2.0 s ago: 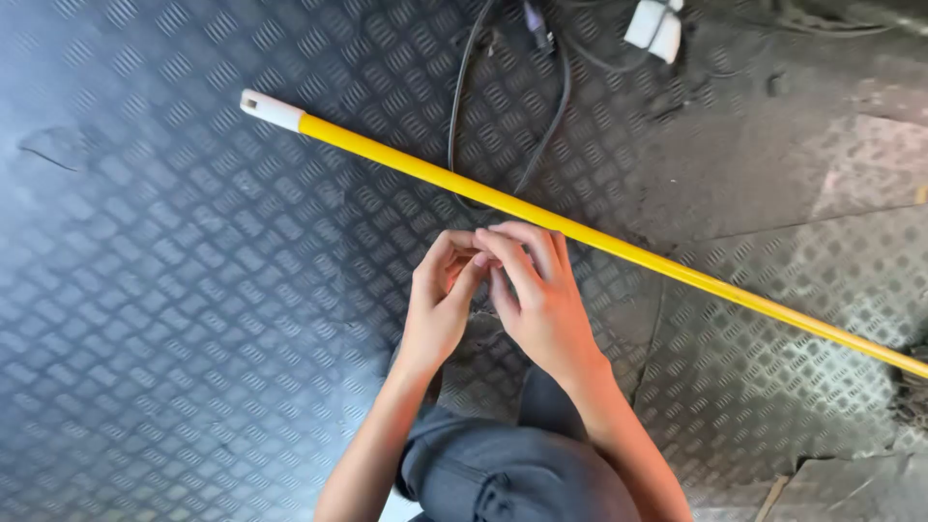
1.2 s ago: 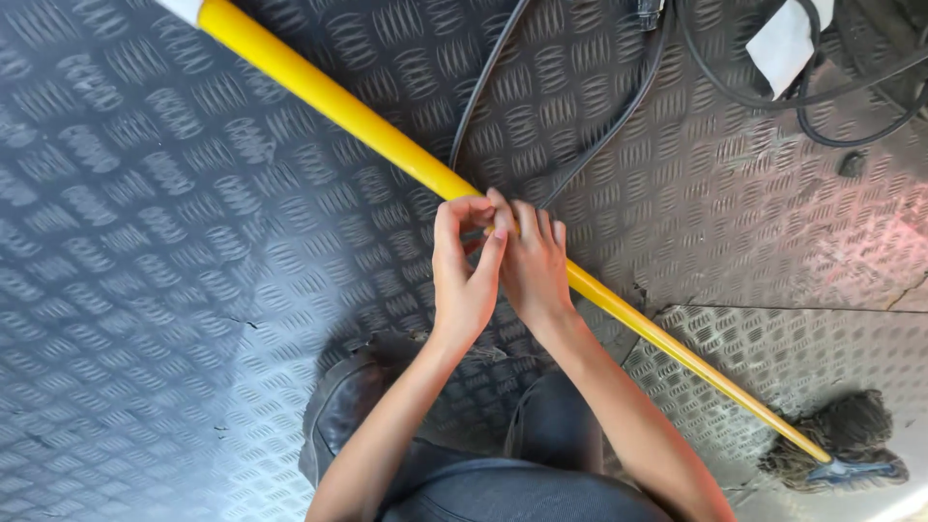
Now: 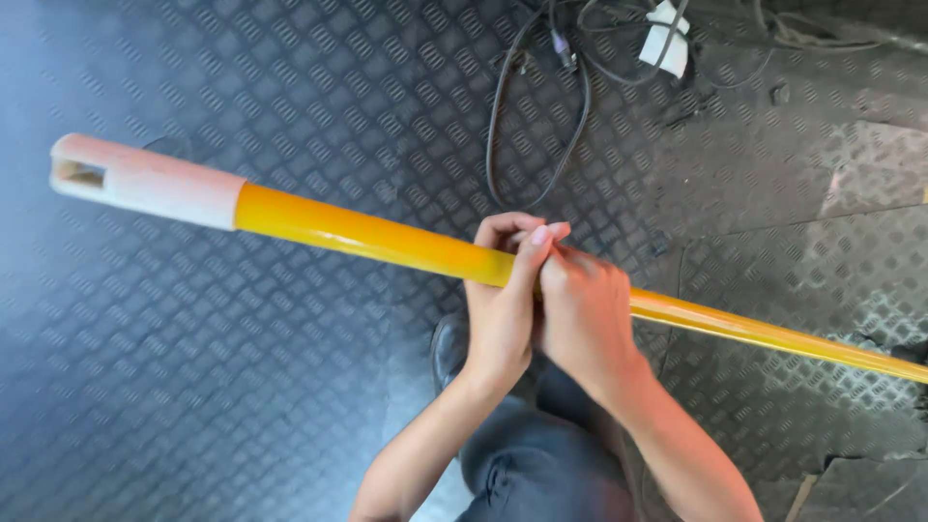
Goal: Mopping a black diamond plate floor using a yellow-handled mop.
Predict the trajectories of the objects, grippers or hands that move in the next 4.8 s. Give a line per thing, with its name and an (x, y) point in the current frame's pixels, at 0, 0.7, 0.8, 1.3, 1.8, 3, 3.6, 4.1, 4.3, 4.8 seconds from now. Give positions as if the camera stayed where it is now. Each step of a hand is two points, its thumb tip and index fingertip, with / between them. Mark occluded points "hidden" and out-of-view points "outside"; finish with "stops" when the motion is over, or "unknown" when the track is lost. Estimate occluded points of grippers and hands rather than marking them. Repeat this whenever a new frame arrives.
right hand: (532, 279)/(537, 266) outside unknown

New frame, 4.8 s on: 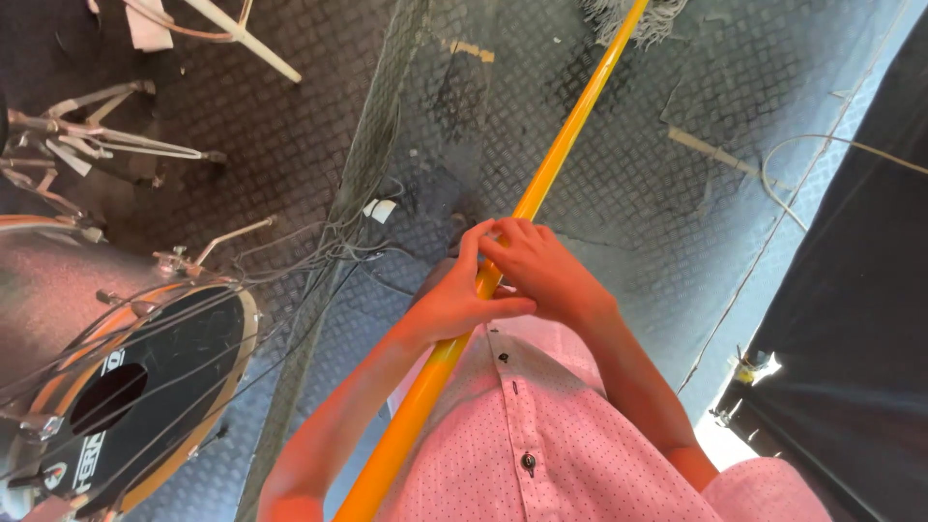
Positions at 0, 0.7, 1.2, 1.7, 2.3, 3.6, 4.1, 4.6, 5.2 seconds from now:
yellow-handled string mop: (551, 168) (507, 165) (507, 180) (493, 178) (527, 156) outside outside (555, 6) (543, 28)
left hand: (525, 304)/(494, 221) (463, 278)/(464, 218) (462, 265)/(468, 226) (453, 237)/(460, 227) (495, 244)/(488, 201) outside (591, 30)/(570, 34) (533, 71)/(517, 77) (522, 91)/(510, 73)
right hand: (497, 294)/(477, 251) (466, 284)/(444, 248) (464, 291)/(448, 256) (456, 249)/(452, 206) (498, 177)/(533, 162) outside outside (535, 13)/(556, 16) (511, 50)/(557, 23)

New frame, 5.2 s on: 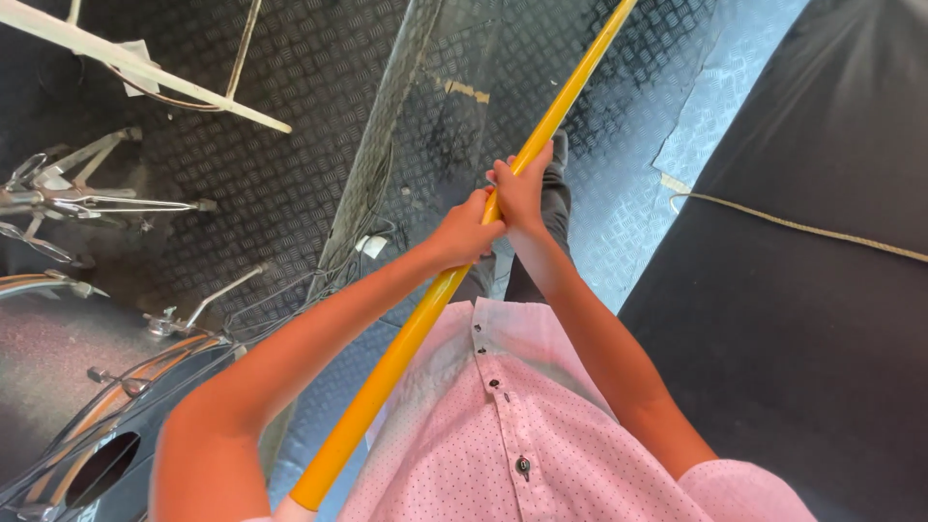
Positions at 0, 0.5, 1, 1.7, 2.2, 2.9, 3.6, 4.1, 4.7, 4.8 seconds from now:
yellow-handled string mop: (528, 154) (506, 119) (576, 109) (614, 59) (470, 117) outside outside outside (537, 94) (531, 84)
left hand: (504, 227)/(494, 199) (434, 247)/(422, 225) (534, 224)/(521, 190) (582, 162)/(556, 151) (444, 235)/(422, 221) (510, 99)/(480, 90) outside (637, 15)/(614, 39) (583, 173)/(573, 181) (578, 161)/(570, 169)
right hand: (498, 164)/(544, 136) (462, 152)/(483, 120) (540, 168)/(566, 123) (573, 97)/(605, 83) (436, 169)/(483, 140) (481, 49)/(522, 30) outside outside (520, 137)/(530, 109) (515, 127)/(526, 105)

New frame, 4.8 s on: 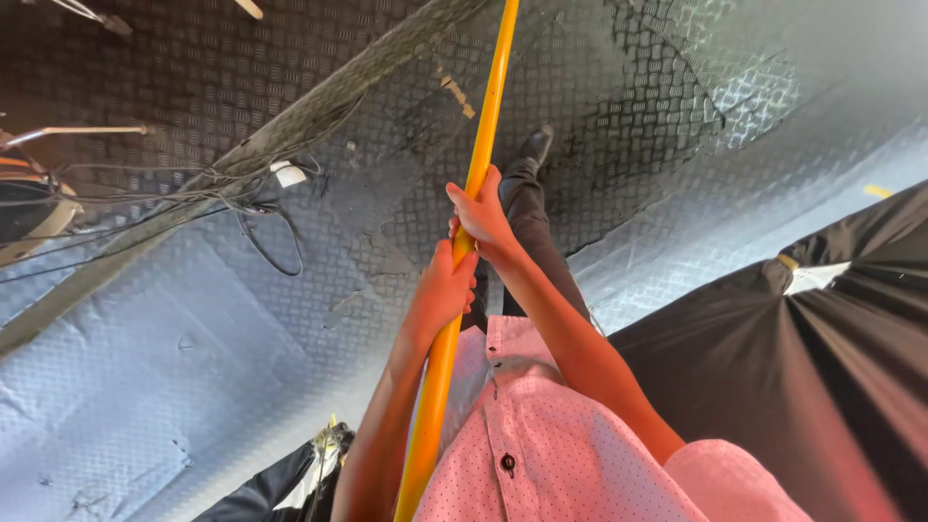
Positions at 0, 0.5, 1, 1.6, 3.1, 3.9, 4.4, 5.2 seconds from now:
yellow-handled string mop: (480, 162) outside outside outside (567, 181) (551, 136) outside outside
left hand: (473, 254)/(467, 253) (538, 98)/(509, 101) outside outside (588, 279)/(571, 282) (576, 233)/(549, 233) (605, 60)/(572, 68) outside
right hand: (448, 185)/(471, 172) (496, 40)/(517, 29) outside outside (539, 220)/(555, 184) (526, 181)/(538, 151) (538, 16)/outside outside

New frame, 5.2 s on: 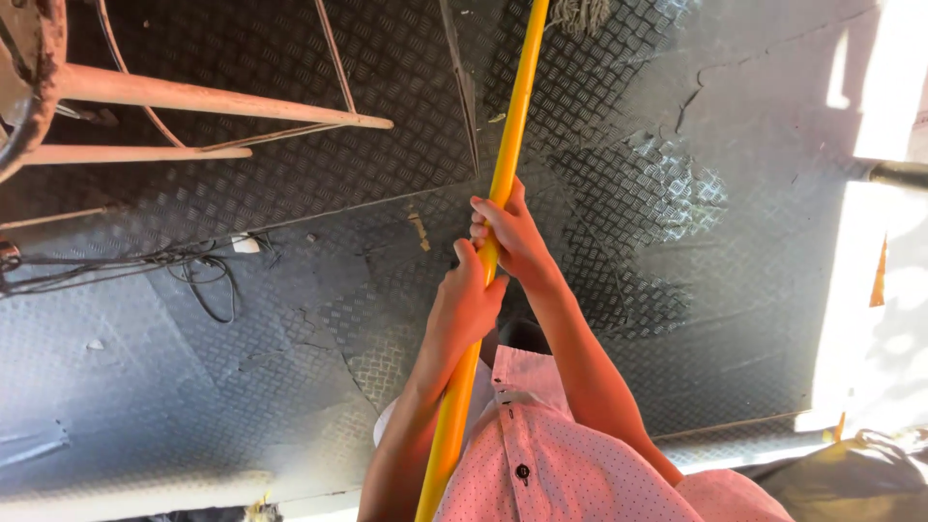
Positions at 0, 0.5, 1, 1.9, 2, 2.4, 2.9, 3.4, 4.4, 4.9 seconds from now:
yellow-handled string mop: (505, 171) (508, 152) (518, 136) (613, 439) (627, 446) (662, 405) (768, 276) (894, 177) (789, 256) (680, 356)
left hand: (502, 276)/(474, 257) (506, 254)/(477, 237) (519, 235)/(487, 216) (594, 513)/(566, 487) (599, 516)/(580, 493) (630, 477)/(613, 450) (740, 352)/(717, 326) (873, 255)/(841, 231) (754, 307)/(727, 300) (648, 407)/(628, 395)
right hand: (473, 203)/(495, 174) (478, 180)/(499, 155) (485, 159)/(509, 137) (583, 431)/(592, 431) (597, 439)/(603, 439) (629, 397)/(630, 398) (723, 272)/(724, 284) (835, 180)/(834, 198) (759, 244)/(744, 250) (660, 347)/(646, 349)

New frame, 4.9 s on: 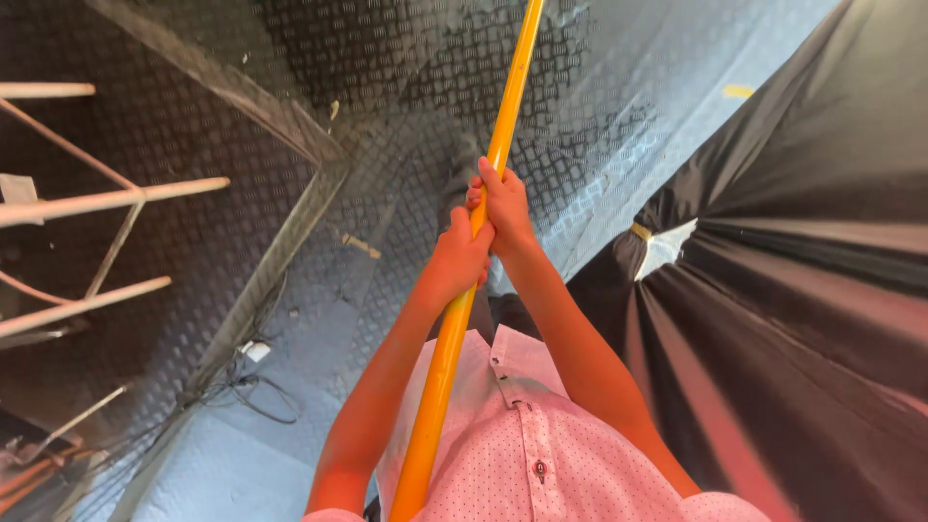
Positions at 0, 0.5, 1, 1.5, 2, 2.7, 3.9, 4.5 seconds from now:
yellow-handled string mop: (499, 151) (499, 223) (457, 190) (459, 191) (443, 165) (462, 193) (544, 25) outside
left hand: (492, 222)/(477, 227) (498, 308)/(479, 289) (458, 313)/(441, 295) (474, 276)/(466, 277) (450, 263)/(441, 269) (468, 286)/(463, 289) (540, 123)/(535, 131) (607, 53)/(597, 59)
right hand: (485, 160)/(485, 173) (499, 309)/(466, 290) (443, 279)/(429, 263) (461, 201)/(460, 188) (429, 183)/(445, 174) (448, 217)/(464, 202) (525, 51)/(559, 41) outside

